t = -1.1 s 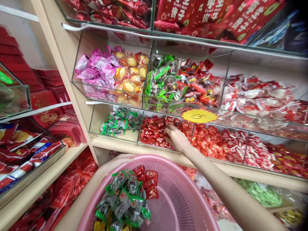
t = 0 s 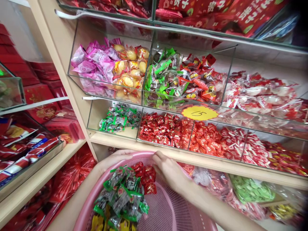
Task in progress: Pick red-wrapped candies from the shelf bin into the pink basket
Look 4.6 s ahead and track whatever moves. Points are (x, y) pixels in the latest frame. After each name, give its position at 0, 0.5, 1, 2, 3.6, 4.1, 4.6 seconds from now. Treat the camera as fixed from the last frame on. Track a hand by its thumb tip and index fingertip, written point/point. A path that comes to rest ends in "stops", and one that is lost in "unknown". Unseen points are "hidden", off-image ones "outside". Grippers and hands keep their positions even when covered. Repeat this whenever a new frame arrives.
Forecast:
red-wrapped candy: hidden hidden hidden hidden hidden (160, 133) (155, 169)
right hand: (157, 163)/(153, 163) (161, 134)/(164, 138) (164, 136)/(166, 140) (168, 135)/(170, 139) (154, 132)/(159, 133) (157, 134)/(163, 137) (157, 171)/(159, 169)

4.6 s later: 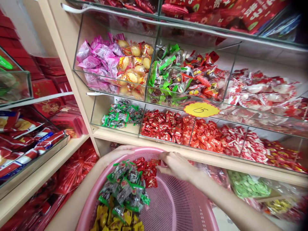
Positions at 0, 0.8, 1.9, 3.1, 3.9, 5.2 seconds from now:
pink plastic basket: (148, 195) (148, 193) (148, 187) (148, 184) (148, 188) (148, 187)
red-wrapped candy: hidden hidden hidden (159, 118) (154, 150) hidden
right hand: (159, 165)/(161, 164) (159, 143)/(160, 145) (154, 169)/(154, 163) (158, 121)/(161, 119) (158, 152)/(156, 150) (157, 126)/(154, 124)

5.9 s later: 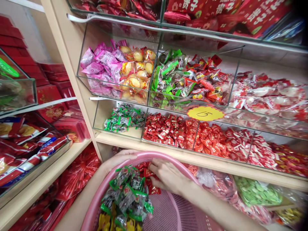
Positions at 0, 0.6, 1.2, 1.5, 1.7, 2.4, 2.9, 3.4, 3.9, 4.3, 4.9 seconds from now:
pink plastic basket: (152, 198) (151, 194) (152, 189) (152, 194) (152, 195) (151, 191) (150, 179) (150, 176) (150, 172) (150, 178) (150, 186)
red-wrapped candy: hidden hidden hidden (163, 126) (163, 130) (144, 165) stops
red-wrapped candy: hidden hidden hidden hidden hidden hidden hidden hidden hidden (168, 120) (156, 160)
right hand: (154, 177)/(154, 175) (151, 174)/(153, 170) (167, 132)/(162, 132) (167, 132)/(164, 132) (166, 132)/(164, 130) (149, 167)/(150, 164) (176, 124)/(173, 121) (173, 125)/(173, 121) (168, 123)/(170, 121) (167, 122)/(168, 119) (159, 163)/(160, 161)

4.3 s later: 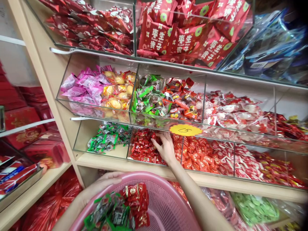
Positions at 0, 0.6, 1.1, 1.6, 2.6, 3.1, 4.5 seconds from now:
pink plastic basket: (136, 208) (136, 219) (135, 226) (134, 220) (134, 219) (134, 229) outside
red-wrapped candy: (155, 137) (142, 184) (131, 190) (129, 187) hidden hidden hidden
red-wrapped candy: hidden hidden hidden hidden (159, 145) (151, 190) (150, 216)
right hand: (154, 140)/(155, 136) (145, 188)/(147, 185) (136, 193)/(137, 188) (134, 191)/(134, 185) (156, 146)/(158, 145) (150, 198)/(150, 197) (168, 147)/(166, 147)

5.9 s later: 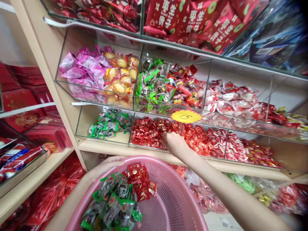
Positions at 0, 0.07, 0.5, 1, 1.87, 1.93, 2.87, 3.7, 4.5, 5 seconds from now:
pink plastic basket: (138, 200) (138, 198) (138, 202) (138, 200) (138, 205) (139, 206) (138, 209) (138, 214) stops
red-wrapped candy: (163, 139) (162, 138) (163, 148) (153, 181) (152, 184) (152, 184) (152, 184) (152, 184) hidden hidden
red-wrapped candy: hidden hidden hidden hidden hidden (163, 137) (169, 141) (157, 167) (155, 183) (155, 185)
right hand: (162, 142)/(165, 142) (162, 139)/(165, 138) (165, 150)/(166, 154) (157, 184)/(157, 183) (166, 138)/(164, 137) (167, 138)/(165, 137) (171, 142)/(169, 142) (160, 169)/(158, 165) (161, 184)/(158, 177) (160, 185)/(158, 179)

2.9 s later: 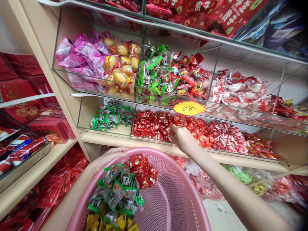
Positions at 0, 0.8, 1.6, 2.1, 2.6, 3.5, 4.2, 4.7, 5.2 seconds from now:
pink plastic basket: (140, 195) (139, 199) (139, 201) (139, 200) (138, 189) (140, 193) (140, 197) (139, 191) (139, 187)
red-wrapped candy: (170, 133) (158, 158) (156, 173) (156, 174) (154, 169) (162, 178) stops
red-wrapped candy: hidden hidden hidden hidden hidden (161, 119) (155, 168) hidden hidden
right hand: (172, 135)/(170, 134) (161, 160)/(159, 156) (162, 173)/(159, 167) (161, 174)/(159, 169) (156, 171)/(158, 169) (162, 128)/(160, 128) (163, 166)/(159, 167) (159, 156)/(157, 157) (156, 133)/(154, 131)

